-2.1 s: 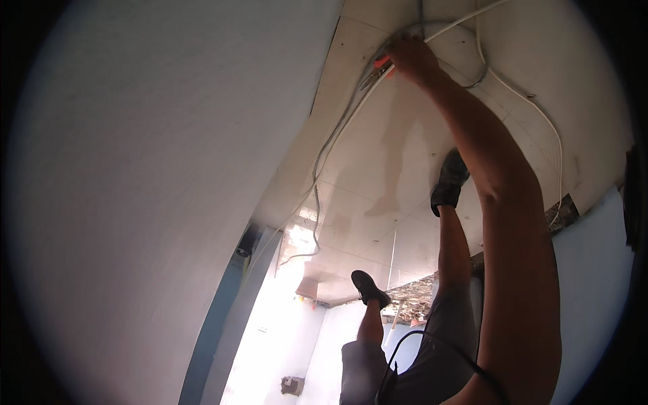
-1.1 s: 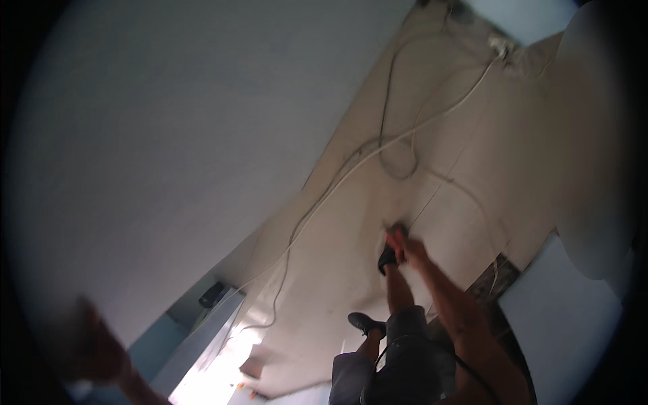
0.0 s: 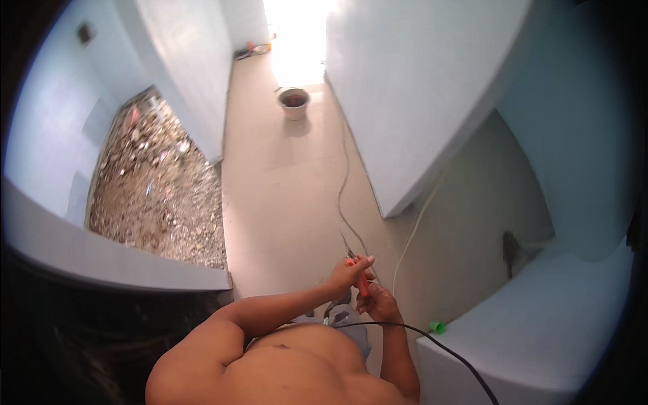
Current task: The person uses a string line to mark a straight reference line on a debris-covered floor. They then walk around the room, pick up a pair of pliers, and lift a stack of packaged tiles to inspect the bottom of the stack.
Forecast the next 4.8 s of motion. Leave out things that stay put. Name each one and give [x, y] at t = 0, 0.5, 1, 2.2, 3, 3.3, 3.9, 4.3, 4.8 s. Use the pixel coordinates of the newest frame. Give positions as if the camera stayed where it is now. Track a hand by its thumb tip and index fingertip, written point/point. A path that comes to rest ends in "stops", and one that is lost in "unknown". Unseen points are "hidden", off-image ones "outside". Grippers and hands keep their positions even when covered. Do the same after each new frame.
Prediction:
red-handled snips: [355, 267] [288, 217] [218, 191] [140, 142] [193, 146] [176, 140] [142, 97] [170, 82] [190, 80]
left hand: [371, 260]/[369, 266] [291, 203]/[298, 211] [219, 180]/[229, 186] [138, 143]/[142, 150] [118, 168]/[118, 174] [113, 168]/[112, 175] [110, 147]/[109, 153] [114, 129]/[113, 132] [115, 118]/[114, 123]
right hand: [375, 283]/[361, 287] [310, 230]/[320, 238] [233, 197]/[243, 196] [137, 133]/[137, 147] [189, 150]/[194, 153] [174, 137]/[176, 141] [140, 98]/[141, 100] [167, 83]/[171, 84] [187, 81]/[191, 83]

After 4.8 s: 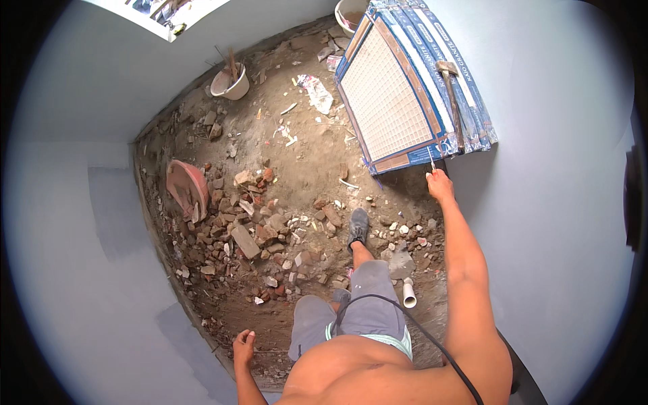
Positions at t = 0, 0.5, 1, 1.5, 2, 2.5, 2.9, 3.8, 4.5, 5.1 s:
red-handled snips: [433, 169] [430, 169] [434, 171] [395, 113] [385, 46] [368, 51] [396, 70] [360, 57] [342, 89] [341, 91]
left hand: [253, 334]/[249, 333] [234, 297]/[231, 297] [172, 203]/[173, 203] [182, 172]/[182, 173] [178, 174]/[177, 181] [193, 139]/[193, 145] [199, 123]/[199, 129] [235, 135]/[231, 140] [259, 155]/[250, 147] [259, 154]/[250, 147]
right hand: [427, 173]/[433, 174] [424, 172]/[432, 177] [423, 168]/[429, 177] [386, 108]/[392, 114] [378, 41]/[384, 49] [362, 47]/[369, 53] [388, 65]/[400, 70] [359, 53]/[370, 55] [342, 91]/[347, 93] [341, 90]/[346, 93]

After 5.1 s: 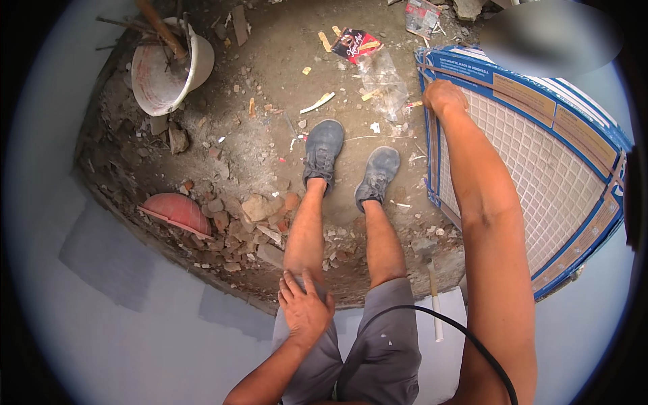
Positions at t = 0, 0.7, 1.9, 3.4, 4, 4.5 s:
red-handled snips: [428, 83] [594, 263] [615, 228] stops
blue printed cardboard end cover: [587, 243] [587, 243] [550, 260] [551, 277] [565, 268] [565, 279]
left hand: [329, 294]/[302, 270] [314, 287]/[288, 260] [596, 167]/[576, 176] [620, 239]/[607, 216] [618, 234]/[623, 221] [614, 216]/[623, 205]
right hand: [436, 95]/[438, 96] [575, 285]/[601, 267] [501, 284]/[505, 279] [497, 265]/[493, 277] [492, 271]/[493, 271] [499, 288]/[499, 282]

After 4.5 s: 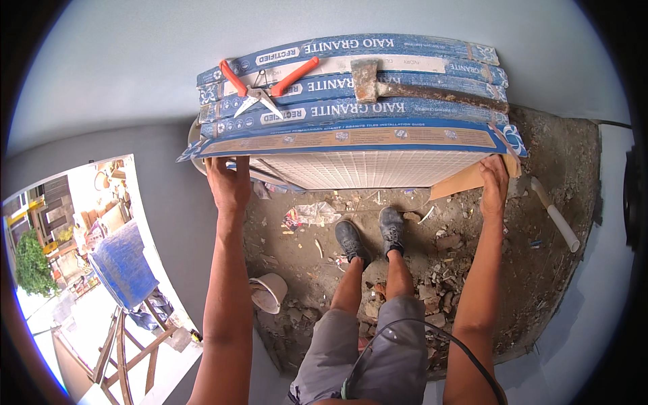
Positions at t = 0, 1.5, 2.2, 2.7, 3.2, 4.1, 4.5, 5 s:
blue printed cardboard end cover: [359, 138] [348, 143] [362, 141] [354, 138] [360, 134] [383, 114] [383, 122] [357, 124]
blue and brown cardboard edge wrap: [273, 179] [273, 179] [273, 179] [273, 179] [262, 183] [223, 173] [215, 194] [167, 233]
left hand: [244, 148]/[232, 138] [240, 168]/[236, 163] [257, 180]/[267, 189] [248, 154]/[246, 148] [254, 166]/[222, 157] [222, 165]/[216, 158] [199, 194]/[207, 200] [209, 153]/[217, 142]
right hand: [488, 164]/[486, 158] [521, 151]/[521, 147] [516, 151]/[520, 142] [513, 152]/[509, 142] [510, 142]/[511, 138] [525, 140]/[522, 136] [521, 137]/[516, 130] [516, 135]/[515, 126]

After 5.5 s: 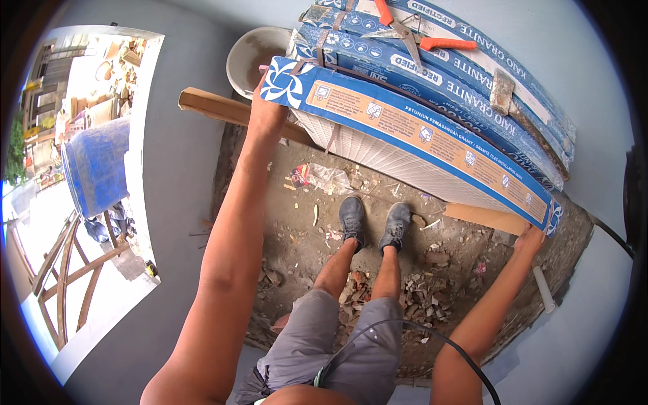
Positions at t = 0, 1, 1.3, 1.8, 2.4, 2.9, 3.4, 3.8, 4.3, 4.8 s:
stack of beige tiles: [395, 160] [391, 201] [385, 207] [382, 206] [370, 223] [375, 226] [357, 267] [360, 254] [376, 224] [376, 230]
blue printed cardboard end cover: [425, 132] [417, 169] [411, 174] [423, 192] stops
left hand: [290, 77]/[292, 72] [280, 120]/[280, 116] [246, 147]/[239, 143] [268, 162]/[273, 165] [278, 210]/[264, 216] [280, 215]/[266, 216] [256, 261]/[243, 260] [254, 251]/[242, 251] [282, 216]/[268, 218] [285, 219]/[270, 224]
right hand: [546, 212]/[543, 205] [530, 241]/[527, 235] [525, 248]/[521, 243] [511, 263]/[504, 254] [457, 274]/[453, 276] [464, 280]/[463, 288] [448, 325]/[450, 331] [454, 323]/[457, 326] [469, 289]/[469, 298] [472, 284]/[472, 293]

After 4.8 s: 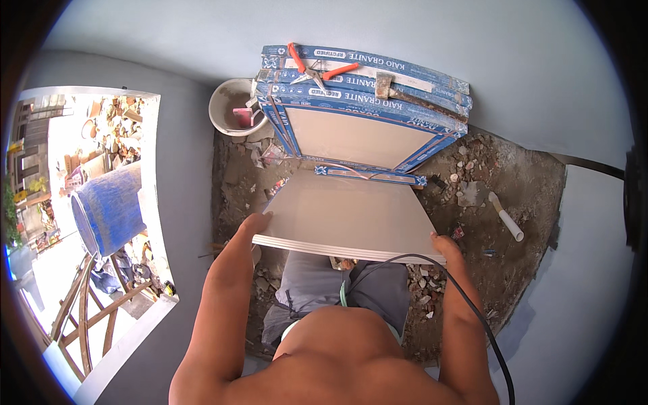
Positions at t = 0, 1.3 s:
stack of beige tiles: [347, 217] [363, 148]
left hand: [272, 215]/[263, 224] [258, 107]/[260, 116]
right hand: [433, 233]/[439, 243] [468, 132]/[460, 141]

